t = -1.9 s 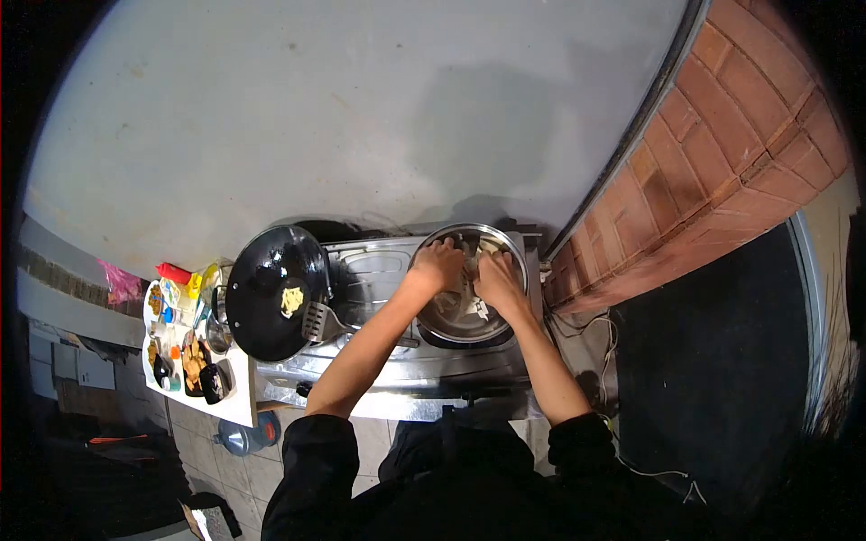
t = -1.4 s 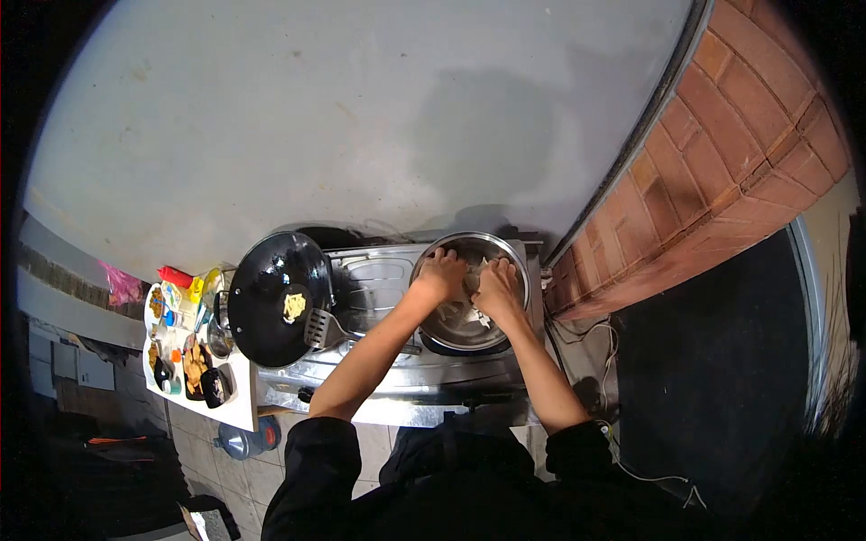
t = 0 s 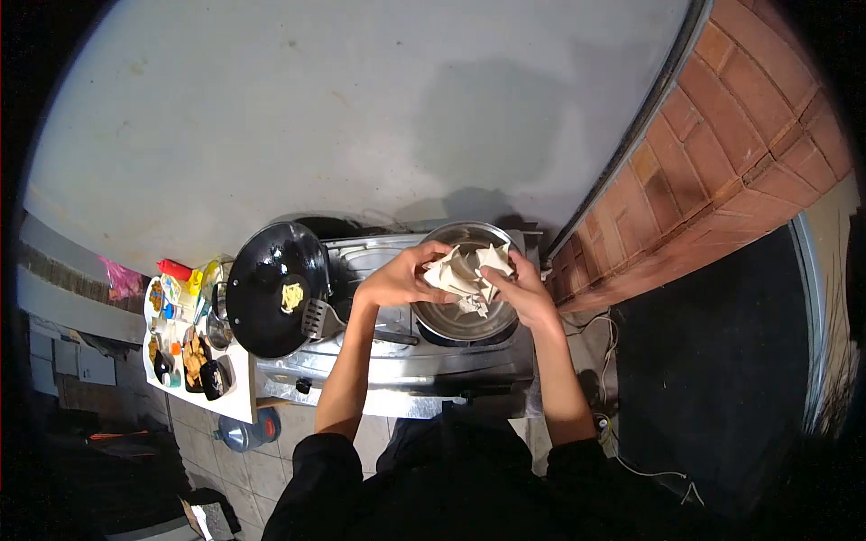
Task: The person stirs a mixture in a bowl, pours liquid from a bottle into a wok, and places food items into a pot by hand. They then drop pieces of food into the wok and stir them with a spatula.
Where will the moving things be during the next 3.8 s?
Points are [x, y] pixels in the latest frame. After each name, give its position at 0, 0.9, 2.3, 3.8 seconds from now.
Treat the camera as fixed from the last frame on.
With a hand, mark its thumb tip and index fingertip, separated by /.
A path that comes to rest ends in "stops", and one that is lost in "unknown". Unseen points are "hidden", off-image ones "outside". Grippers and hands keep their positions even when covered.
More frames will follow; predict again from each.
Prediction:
bunch of white folded dough parcels: [467, 270] [470, 280] [435, 309] [352, 323]
left hand: [454, 300]/[459, 258] [438, 276]/[456, 257] [378, 310]/[424, 272] [303, 330]/[334, 290]
right hand: [483, 269]/[487, 260] [486, 281]/[492, 266] [442, 299]/[456, 268] [467, 308]/[464, 293]

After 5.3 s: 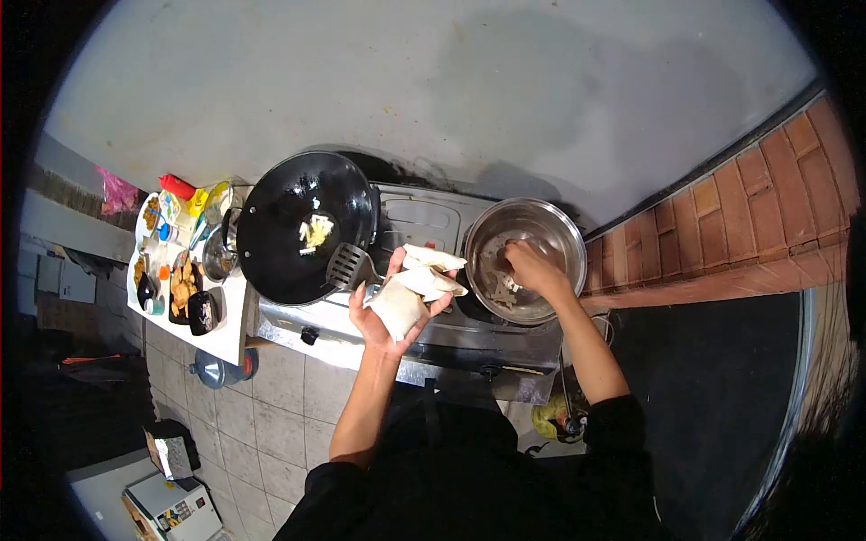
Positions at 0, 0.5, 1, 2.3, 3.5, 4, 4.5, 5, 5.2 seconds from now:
bunch of white folded dough parcels: [413, 288] [412, 288] [430, 287] hidden [397, 297] stops
left hand: [352, 286]/[398, 247] [352, 286]/[398, 248] [371, 278]/[420, 243] unknown
right hand: [515, 271]/[508, 261] [541, 259]/[541, 256] [652, 250]/[657, 238] [497, 284]/[483, 261] [512, 285]/[487, 265] [507, 288]/[505, 264] [510, 295]/[491, 280] [504, 292]/[485, 277] [502, 293]/[488, 275]

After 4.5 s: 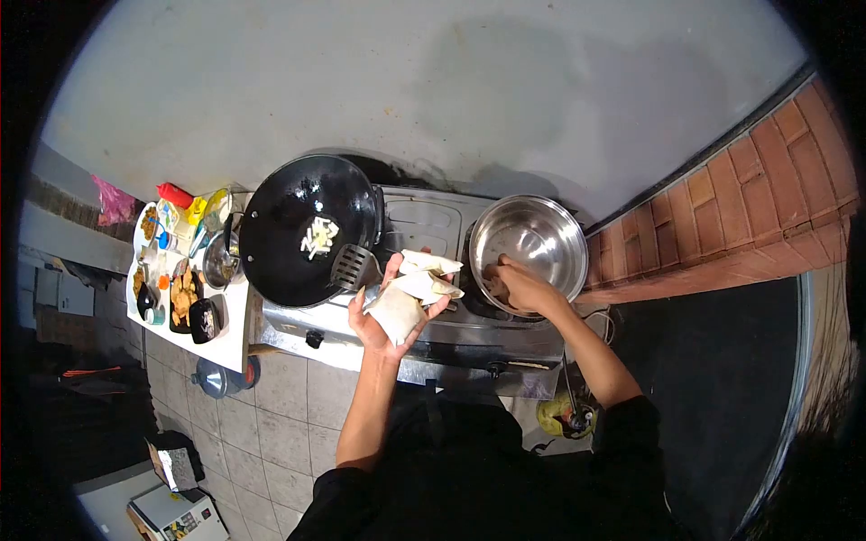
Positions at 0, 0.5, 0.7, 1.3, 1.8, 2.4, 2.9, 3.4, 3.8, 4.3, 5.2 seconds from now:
bunch of white folded dough parcels: [411, 292] [414, 292] [413, 293] [410, 295] [364, 321] [272, 347] [248, 340] [264, 328] [341, 317] [407, 308] [437, 294]
handful of small white dough strips: [497, 284] [495, 284] [497, 283] [518, 277] [484, 244] [320, 234] [337, 228] [320, 238] stops
right hand: [513, 291]/[493, 277] [507, 288]/[488, 274] [505, 289]/[490, 272] [515, 278]/[518, 271] [471, 240]/[477, 233] [297, 242]/[296, 233] [311, 236]/[314, 228] [339, 233]/[345, 226] [527, 273]/[533, 265] [510, 283]/[499, 267] [515, 289]/[508, 267]

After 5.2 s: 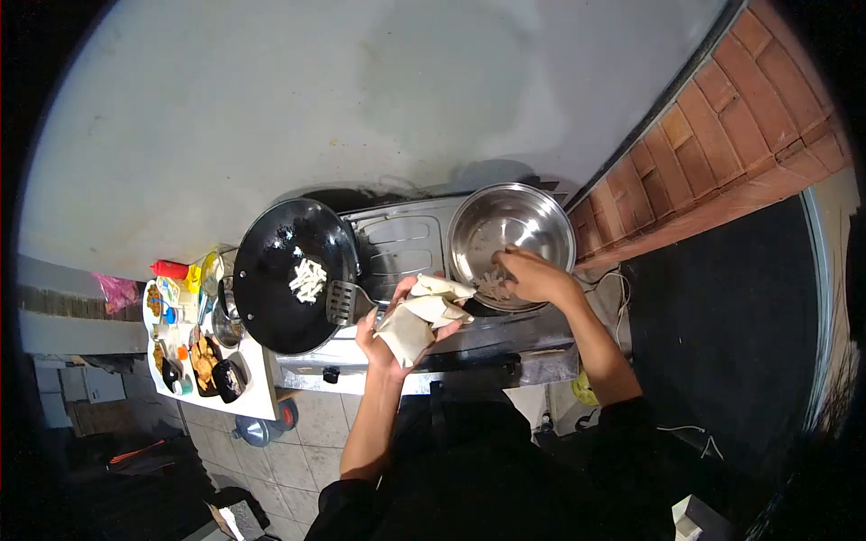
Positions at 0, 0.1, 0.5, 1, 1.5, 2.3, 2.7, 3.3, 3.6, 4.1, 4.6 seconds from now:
bunch of white folded dough parcels: [421, 315] [432, 300] [492, 264] [505, 242] [498, 234] [502, 230] [501, 233] [514, 235] [513, 237] [515, 238] [504, 237]
left hand: [365, 313]/[411, 277] [382, 291]/[430, 263] [479, 234]/[507, 229] [507, 215]/[523, 223] [514, 217]/[514, 217] [508, 220]/[505, 214] [512, 211]/[513, 207] [519, 229]/[507, 221] [518, 231]/[509, 215] [514, 237]/[512, 210] [430, 254]/[453, 269]
right hand: [508, 283]/[495, 263] [513, 277]/[508, 251] [514, 276]/[512, 235] [516, 247]/[520, 229] [510, 231]/[518, 224] [503, 242]/[515, 226] [499, 235]/[508, 219] [532, 247]/[537, 223] [533, 246]/[533, 227] [541, 252]/[534, 230] [525, 235]/[522, 226]

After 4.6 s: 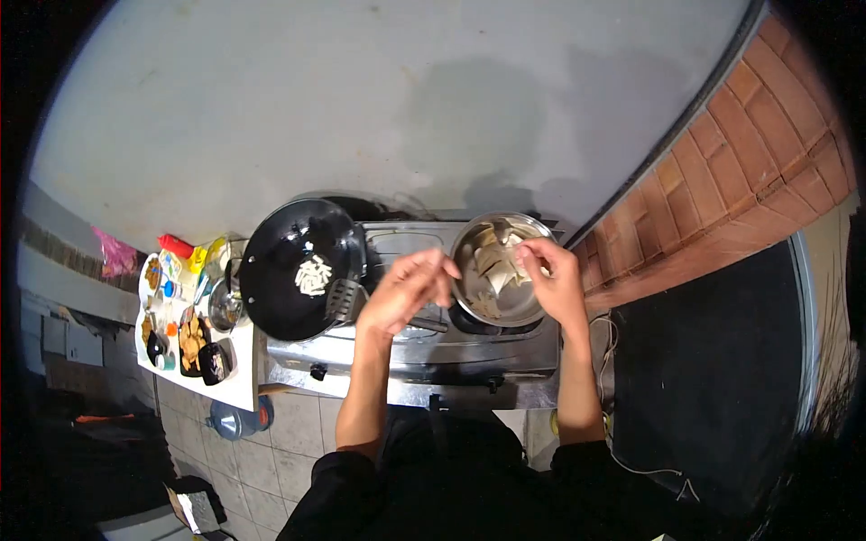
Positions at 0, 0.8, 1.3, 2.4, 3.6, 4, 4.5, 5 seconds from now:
slotted spatula: [359, 306] [359, 306] [366, 304] [283, 280] [276, 266] [285, 263] [257, 268] [264, 273]
handful of small white dough strips: [313, 276] [313, 276] [313, 276] [289, 280] [269, 284] [260, 281] [244, 281] [269, 280]
left hand: [438, 256]/[455, 274] [293, 424]/[301, 409] [217, 336]/[218, 325] [227, 284]/[229, 279] stops
right hand: [522, 254]/[520, 247] [408, 369]/[409, 340] [421, 324]/[421, 315] [318, 309]/[328, 293] [304, 247]/[316, 249] [308, 223]/[320, 232] [280, 238]/[291, 254] [278, 241]/[290, 253]

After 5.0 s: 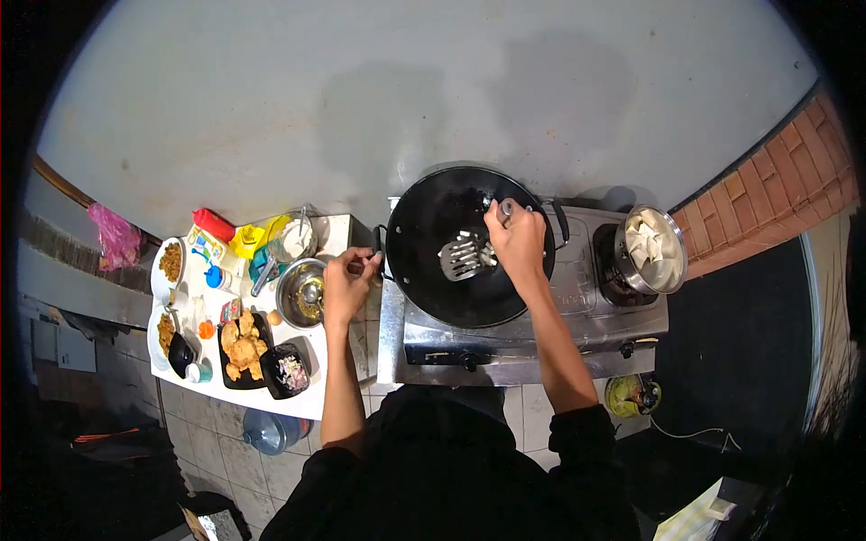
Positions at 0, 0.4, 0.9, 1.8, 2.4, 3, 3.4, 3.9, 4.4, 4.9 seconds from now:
slotted spatula: [482, 242] [499, 233] [518, 235] [520, 240] [506, 237] [512, 235] [510, 240] [509, 239] [498, 236] [536, 237]
right hand: [492, 206]/[501, 221] [529, 204]/[531, 222] [533, 202]/[537, 215] [534, 205]/[537, 224] [525, 204]/[530, 218] [530, 199]/[534, 215] [522, 205]/[529, 225] [526, 209]/[529, 227] [521, 206]/[523, 221] [547, 205]/[551, 216]

